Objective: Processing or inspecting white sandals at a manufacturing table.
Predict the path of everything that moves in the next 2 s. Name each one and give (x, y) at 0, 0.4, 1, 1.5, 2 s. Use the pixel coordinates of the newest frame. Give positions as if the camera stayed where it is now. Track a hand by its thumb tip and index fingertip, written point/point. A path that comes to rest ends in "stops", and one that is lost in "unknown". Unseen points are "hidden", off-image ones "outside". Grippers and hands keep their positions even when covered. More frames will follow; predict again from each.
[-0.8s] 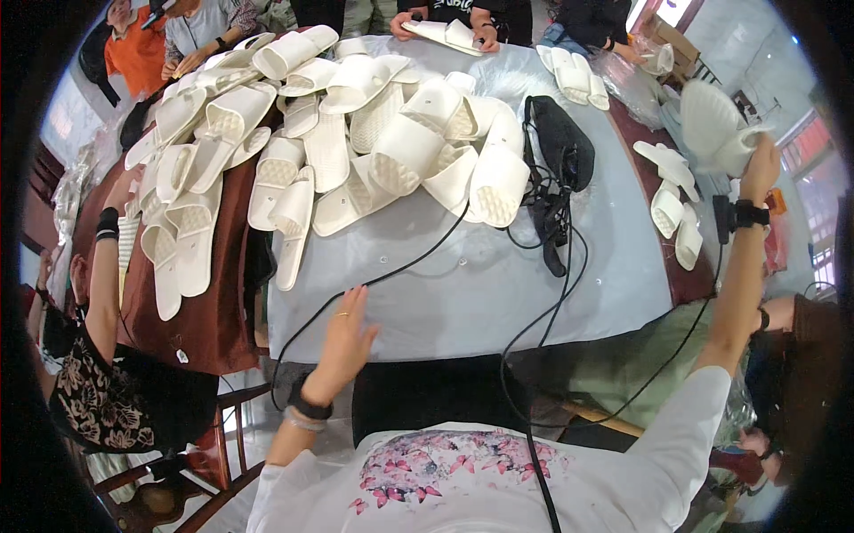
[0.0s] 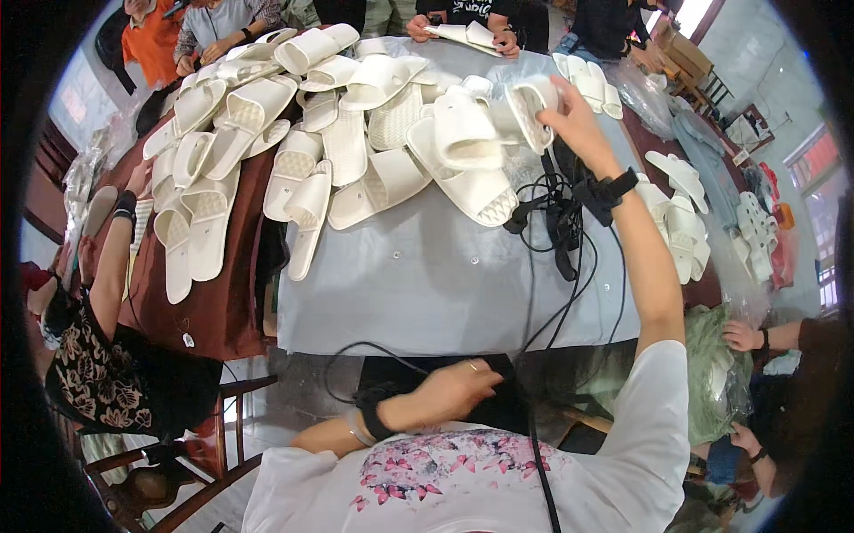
white slide sandal: (531, 112) (482, 154) (386, 343) (386, 291) (386, 291)
white slide sandal: (466, 127) (466, 127) (418, 267) (446, 277) (446, 277)
white slide sandal: (464, 179) (464, 179) (464, 179) (464, 179) (459, 128)
left hand: (486, 393)/(498, 377) (478, 375)/(475, 336) (376, 333)/(346, 313) (354, 274)/(326, 257) (449, 347)/(427, 297)
right hand: (538, 118)/(550, 87) (489, 161)/(536, 94) (445, 256)/(417, 234) (489, 290)/(495, 275) (479, 141)/(468, 125)

